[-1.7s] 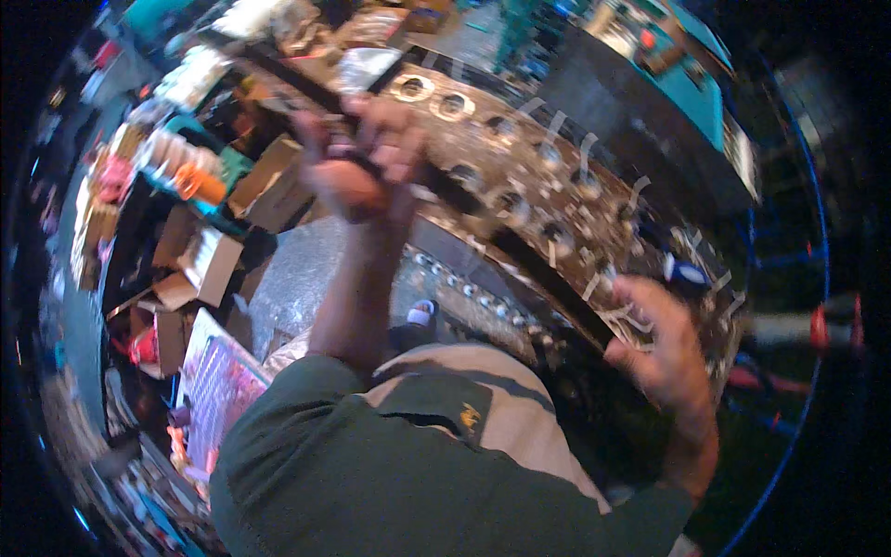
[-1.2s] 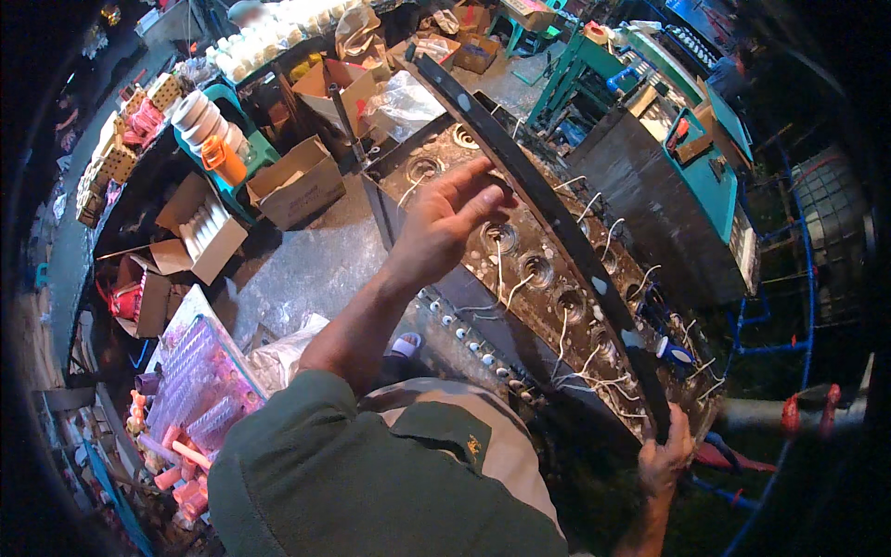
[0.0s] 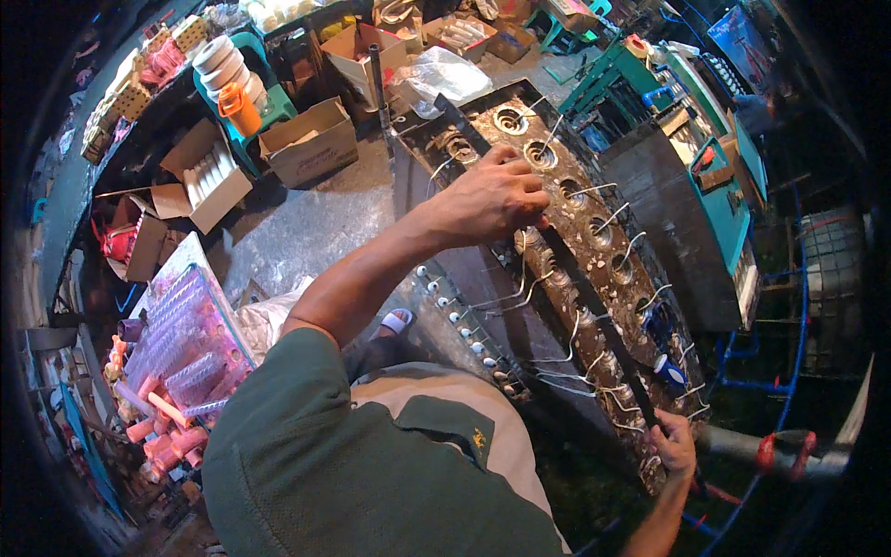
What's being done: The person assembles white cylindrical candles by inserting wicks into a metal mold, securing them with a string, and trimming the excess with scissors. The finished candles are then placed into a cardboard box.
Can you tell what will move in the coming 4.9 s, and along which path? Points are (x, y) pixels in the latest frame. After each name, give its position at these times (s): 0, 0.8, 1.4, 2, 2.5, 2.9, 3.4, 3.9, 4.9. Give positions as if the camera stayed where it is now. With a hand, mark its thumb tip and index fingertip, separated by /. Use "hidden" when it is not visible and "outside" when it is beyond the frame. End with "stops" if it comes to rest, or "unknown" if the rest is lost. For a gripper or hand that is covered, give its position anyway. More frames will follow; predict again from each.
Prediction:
long dark metal bar: (567, 262) (564, 261) (556, 269) (597, 339) (607, 346) (550, 304) (557, 306) (613, 342) (611, 341)
left hand: (546, 231)/(529, 213) (441, 106)/(443, 96) (437, 107)/(440, 108) (370, 86)/(385, 77) (357, 79)/(372, 66) (354, 81)/(373, 64) (360, 82)/(378, 66) stops
right hand: (651, 427)/(643, 418) (638, 422)/(650, 396) (636, 431)/(648, 402) (668, 489)/(670, 484) (669, 471)/(669, 470) (708, 481)/(696, 483) (722, 461)/(702, 469) (673, 467)/(675, 464) (671, 470)/(676, 466)

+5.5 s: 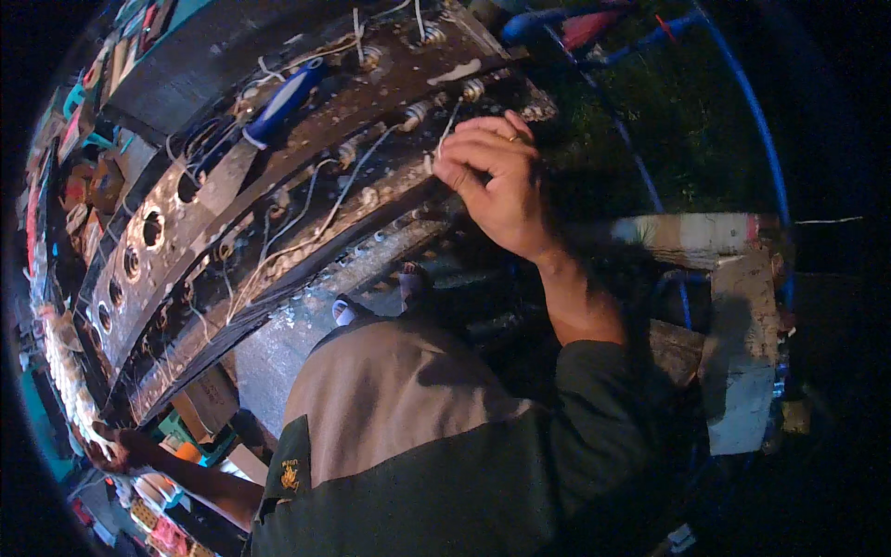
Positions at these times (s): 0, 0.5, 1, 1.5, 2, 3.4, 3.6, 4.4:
long dark metal bar: (265, 185) (265, 185) (265, 185) (265, 185) (265, 185) (285, 172) (270, 190) (223, 210)
white wick string: (447, 131) (490, 156) (489, 126) (479, 82) (472, 141) stops
left hand: (95, 409)/(81, 409) (496, 244)/(537, 184) (541, 210)/(548, 137) (490, 160)/(476, 94) (480, 153)/(469, 120) (418, 129)/(416, 82) (408, 134)/(400, 80) (174, 282)/(163, 275)
right hand: (444, 162)/(454, 155) (537, 220)/(534, 213) (585, 183)/(591, 170) (468, 65)/(470, 63) (502, 38)/(498, 32) (522, 61)/(517, 52) (521, 60)/(510, 50) (538, 50)/(534, 48)

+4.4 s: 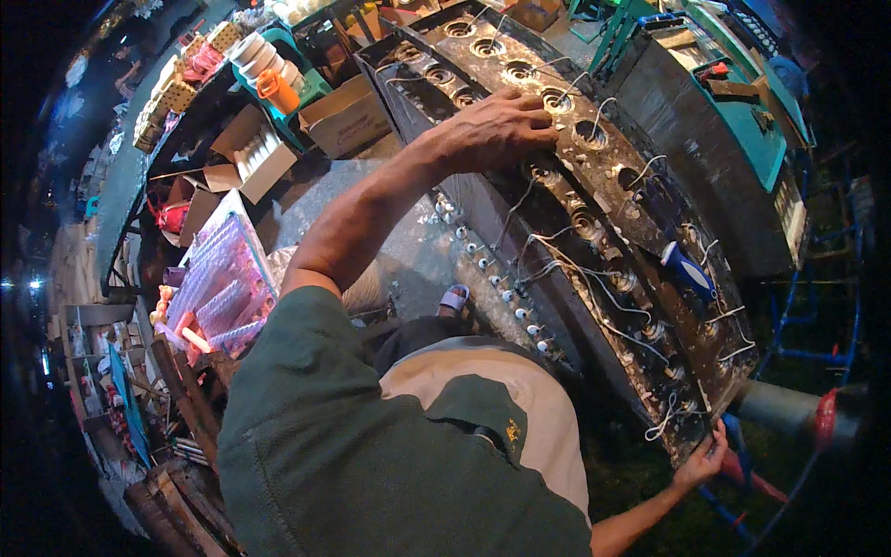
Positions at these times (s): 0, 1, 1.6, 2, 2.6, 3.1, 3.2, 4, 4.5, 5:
long dark metal bar: (592, 199) (604, 214) (620, 255) (616, 248) (605, 253) (602, 278) (595, 277) (561, 151) (566, 121) (557, 140)
left hand: (540, 151)/(549, 140) (535, 153)/(549, 143) (504, 130)/(523, 117) (505, 131)/(519, 121) (500, 139)/(525, 120) (479, 127)/(513, 115) (477, 137)/(511, 120) (395, 20)/(396, 35) (414, 26)/(407, 38) (403, 29)/(400, 35)
right hand: (710, 435)/(712, 432) (706, 440)/(711, 428) (710, 437)/(715, 430) (708, 432)/(713, 425) (696, 433)/(703, 429) (694, 435)/(704, 429) (695, 434)/(704, 427) (515, 127)/(510, 87) (430, 31)/(442, 16) (454, 70)/(446, 45)

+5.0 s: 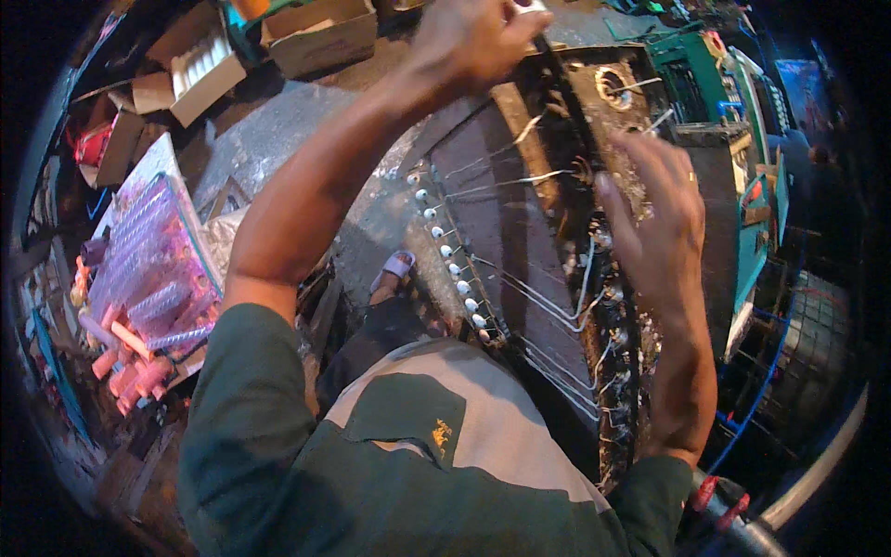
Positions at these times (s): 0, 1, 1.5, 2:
long dark metal bar: (615, 237) (590, 259) stops
white wick string: (512, 142) (466, 128) (551, 178) (566, 98)
left hand: (548, 35)/(528, 31) (426, 38)/(417, 35) (506, 177)/(565, 146) (519, 126)/(565, 100)
right hand: (609, 185)/(621, 145) (521, 287)/(499, 286) (595, 198)/(589, 182) (583, 102)/(592, 101)

